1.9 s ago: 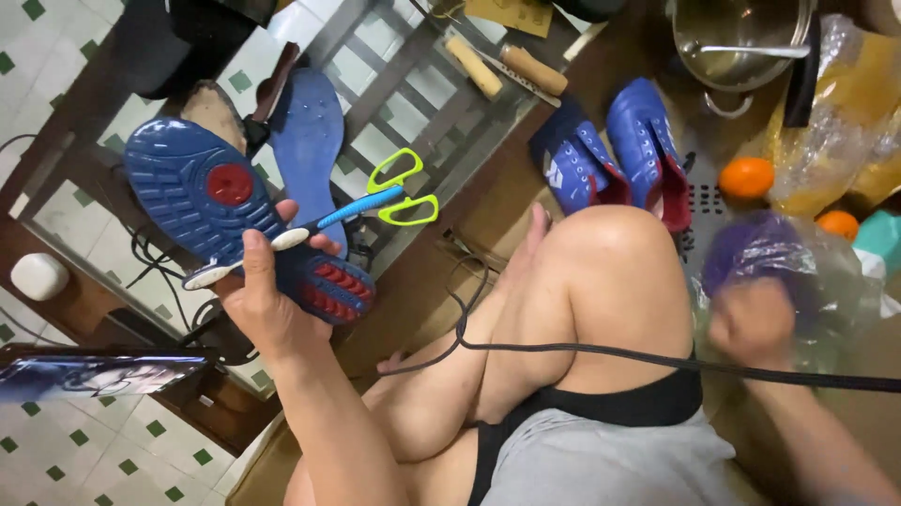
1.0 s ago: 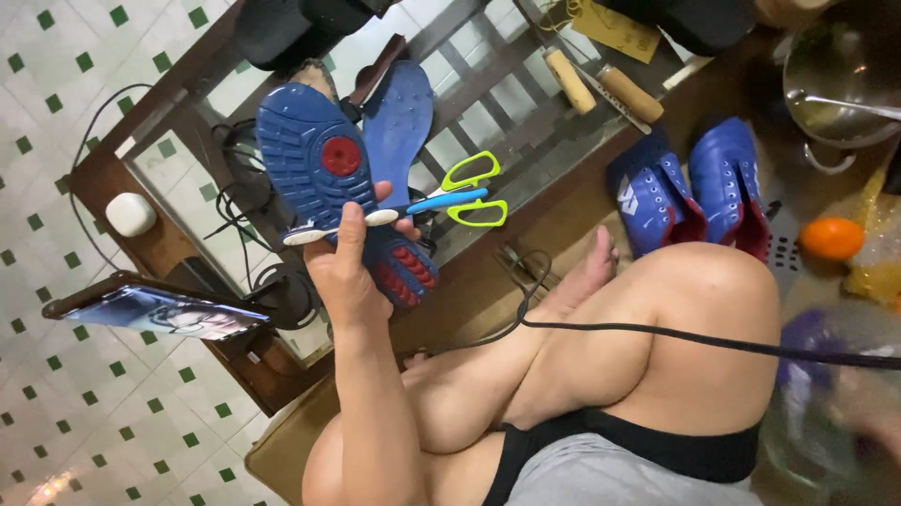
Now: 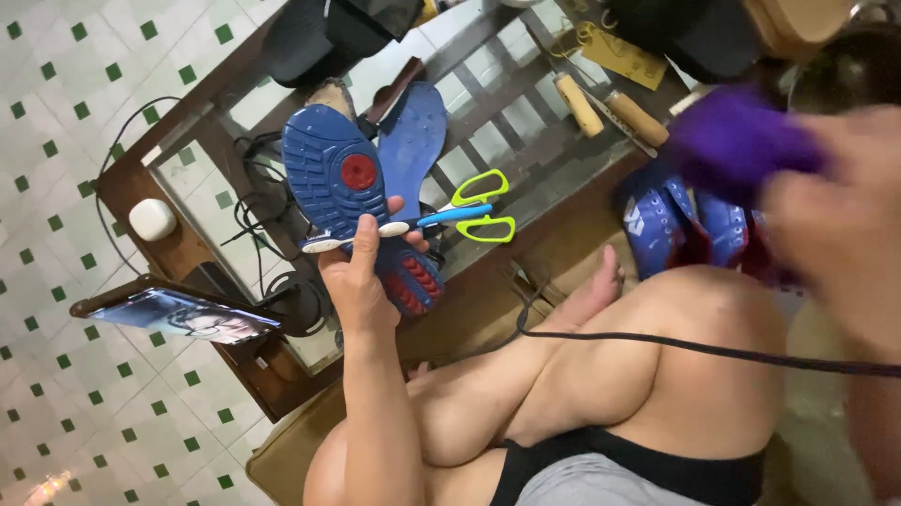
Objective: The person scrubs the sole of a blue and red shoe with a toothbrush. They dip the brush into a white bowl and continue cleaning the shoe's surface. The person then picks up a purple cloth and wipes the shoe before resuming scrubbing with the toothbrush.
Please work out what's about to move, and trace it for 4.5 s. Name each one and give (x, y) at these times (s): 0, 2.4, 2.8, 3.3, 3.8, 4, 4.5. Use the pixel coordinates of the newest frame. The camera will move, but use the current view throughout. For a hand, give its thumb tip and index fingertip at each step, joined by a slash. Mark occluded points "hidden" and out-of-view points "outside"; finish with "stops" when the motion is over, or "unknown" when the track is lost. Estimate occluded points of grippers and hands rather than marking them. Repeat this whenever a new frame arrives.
blue and red shoe sole: (358, 207) (399, 227) (394, 228) (383, 229) (387, 218) (389, 214) (395, 234)
blue and white toothbrush: (398, 228) (429, 235) (420, 238) (409, 235) (414, 237) (422, 233) (442, 219)
purple cloth: (739, 143) (490, 74) stops
blue shoe with red lining: (664, 225) (358, 78) (237, 147) (273, 155) (290, 144) stops
blue shoe with red lining: (732, 229) outside (170, 55) (238, 71) (269, 62) stops
left hand: (367, 220)/(356, 190) (408, 222)/(415, 214) (401, 224)/(412, 217) (390, 223)/(405, 214) (404, 216)/(404, 207) (404, 215)/(407, 205) (412, 262)/(393, 221)
right hand: (781, 198)/(780, 141) (490, 22)/(514, 5) (219, 42)/outside (268, 82)/(233, 54) (428, 243)/(427, 191) (436, 261)/(434, 221) (453, 218)/(474, 225)

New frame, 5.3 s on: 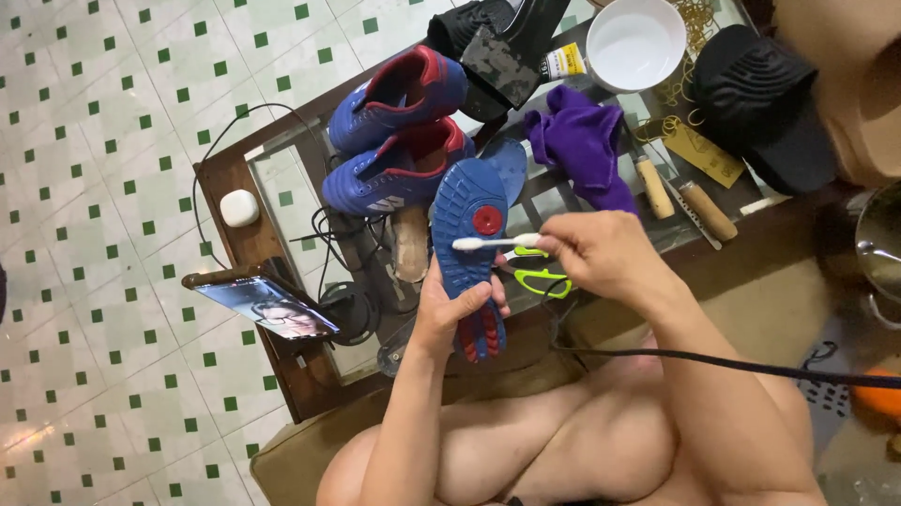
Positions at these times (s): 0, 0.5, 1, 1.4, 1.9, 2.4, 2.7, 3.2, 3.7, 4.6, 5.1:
blue and white toothbrush: (529, 240) (551, 218) (554, 218) (552, 215) (554, 209) (526, 246) (529, 230) (549, 205) (516, 253) (553, 194) (524, 241)
left hand: (486, 282)/(469, 246) (484, 281)/(466, 250) (482, 276)/(485, 253) (483, 279)/(491, 260) (486, 278)/(494, 259) (487, 272)/(495, 253) (482, 269)/(489, 248) (492, 276)/(500, 257) stops
right hand: (540, 239)/(563, 255) (565, 225)/(577, 238) (564, 224)/(580, 241) (564, 217)/(579, 238) (565, 217)/(581, 234) (538, 246)/(562, 261) (537, 235)/(548, 245) (559, 213)/(567, 223) (526, 254)/(537, 261) (561, 203)/(567, 212) (533, 236)/(543, 244)

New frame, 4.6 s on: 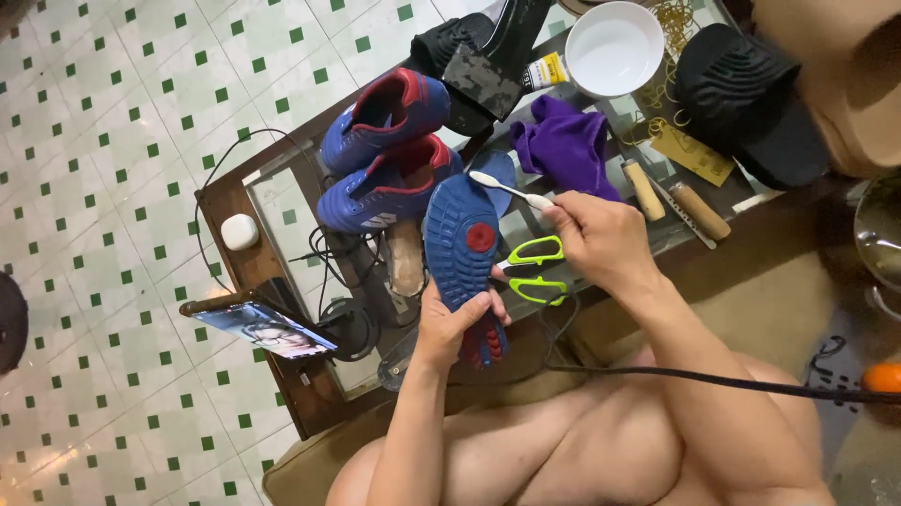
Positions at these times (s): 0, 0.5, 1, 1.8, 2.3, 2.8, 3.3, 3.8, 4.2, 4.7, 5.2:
blue and white toothbrush: (539, 202) (513, 250) (537, 213) (548, 210) (525, 255) (528, 226) (537, 207) (510, 246) (509, 236) (531, 206) (529, 208)
left hand: (486, 292)/(483, 267) (484, 289)/(485, 267) (478, 286)/(481, 263) (470, 287)/(475, 263) (464, 289)/(467, 269) (476, 292)/(482, 265) stops
right hand: (547, 210)/(554, 219) (520, 245)/(532, 252) (545, 214)/(558, 226) (559, 213)/(565, 218) (530, 249)/(542, 253) (540, 225)/(544, 229) (546, 210)/(555, 220) (517, 244)/(526, 248) (518, 235)/(522, 238) (539, 209)/(544, 223) (536, 212)/(543, 223)

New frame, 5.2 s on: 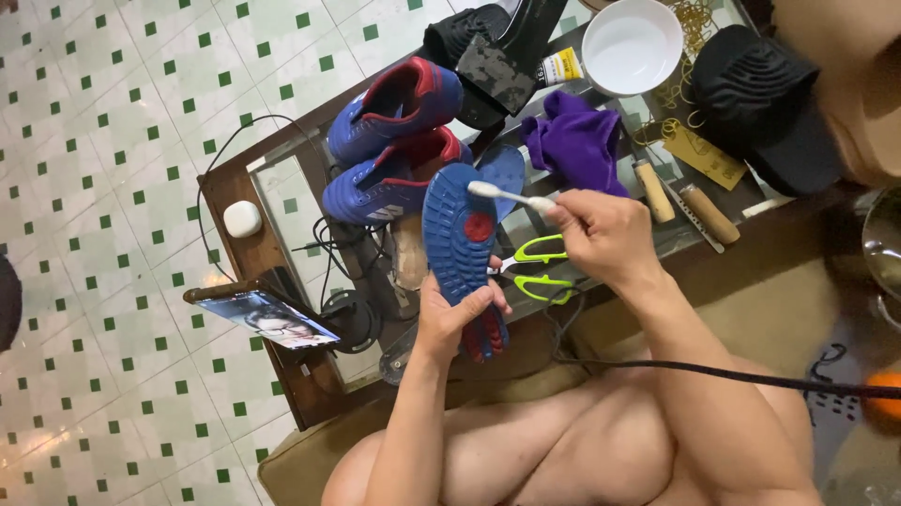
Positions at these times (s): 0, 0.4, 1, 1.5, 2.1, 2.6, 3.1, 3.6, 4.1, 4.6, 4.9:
blue and red shoe sole: (460, 259) (461, 259) (460, 277) (460, 277) (458, 279) (458, 281) (464, 285) (471, 283) (470, 279) (468, 278) (462, 279)
blue and white toothbrush: (541, 205) (535, 208) (504, 266) (509, 236) (530, 218) (524, 235) (546, 208) (522, 220) (538, 209) (505, 252) (534, 221)
left hand: (488, 288)/(490, 259) (488, 290)/(493, 261) (400, 275)/(468, 236) (395, 257)/(479, 275) (401, 260)/(481, 268) (399, 259)/(478, 269) (399, 249)/(483, 262) (419, 259)/(496, 273) (418, 261)/(495, 270) (414, 258)/(492, 263) (407, 256)/(485, 267)
right hand: (548, 210)/(554, 221) (543, 212)/(552, 225) (512, 257)/(537, 269) (519, 235)/(535, 246) (541, 224)/(552, 233) (531, 236)/(542, 244) (556, 213)/(558, 216) (531, 228)/(537, 232) (546, 220)/(551, 224) (514, 250)/(523, 257) (544, 223)/(556, 234)

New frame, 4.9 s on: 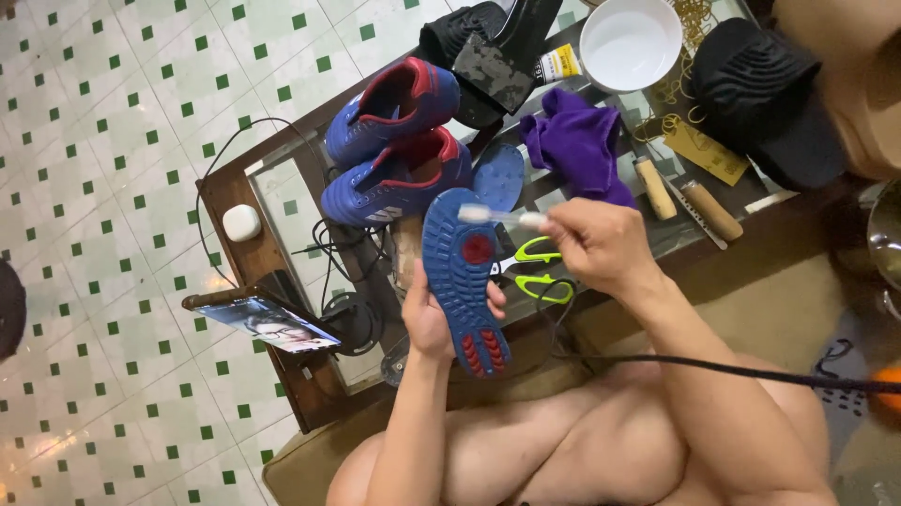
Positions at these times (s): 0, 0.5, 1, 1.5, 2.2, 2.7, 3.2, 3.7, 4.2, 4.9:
blue and white toothbrush: (532, 221) (532, 209) (543, 208) (528, 214) (527, 206) (531, 213) (520, 260) (521, 238) stops
left hand: (405, 257)/(483, 268) (393, 251)/(476, 259) (399, 256)/(481, 249) (403, 258)/(473, 253) (399, 260)/(486, 247) (400, 260)/(480, 266) (393, 258)/(473, 262) stops
right hand: (542, 223)/(554, 234) (541, 214)/(546, 223) (547, 211)/(542, 229) (536, 215)/(537, 238) (537, 210)/(536, 227) (541, 217)/(560, 236) (528, 255)/(556, 268) (531, 239)/(549, 249) stops

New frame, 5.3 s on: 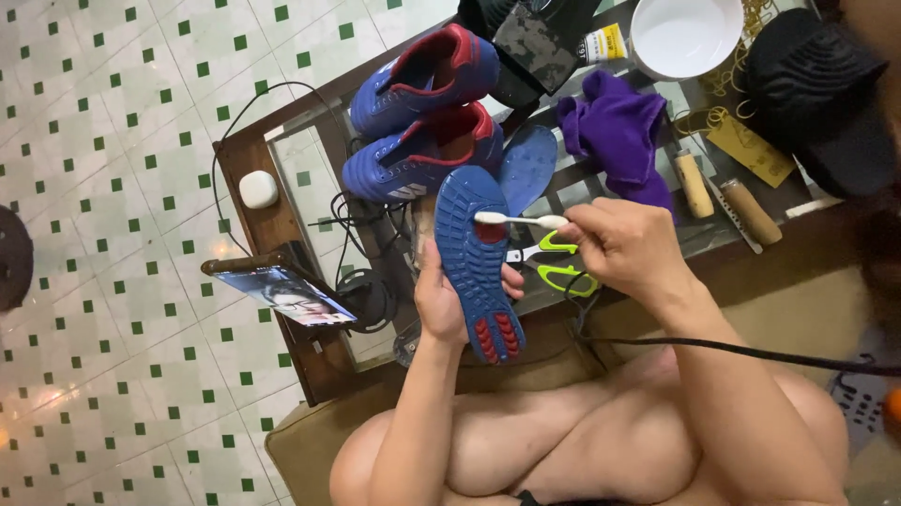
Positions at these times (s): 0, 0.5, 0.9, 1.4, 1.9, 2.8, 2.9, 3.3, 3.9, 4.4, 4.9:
blue and white toothbrush: (552, 222) (542, 257) (535, 252) (561, 210) (559, 225) (563, 216) (571, 210) (565, 219) (561, 220) (565, 215) (541, 239)
right hand: (562, 225)/(579, 237) (548, 254)/(559, 254) (545, 246)/(556, 248) (571, 213)/(579, 218) (568, 225)/(576, 230) (573, 217)/(580, 226) (584, 211)/(590, 221) (577, 220)/(582, 228) (573, 222)/(577, 228) (578, 218)/(580, 228) (552, 237)/(559, 239)

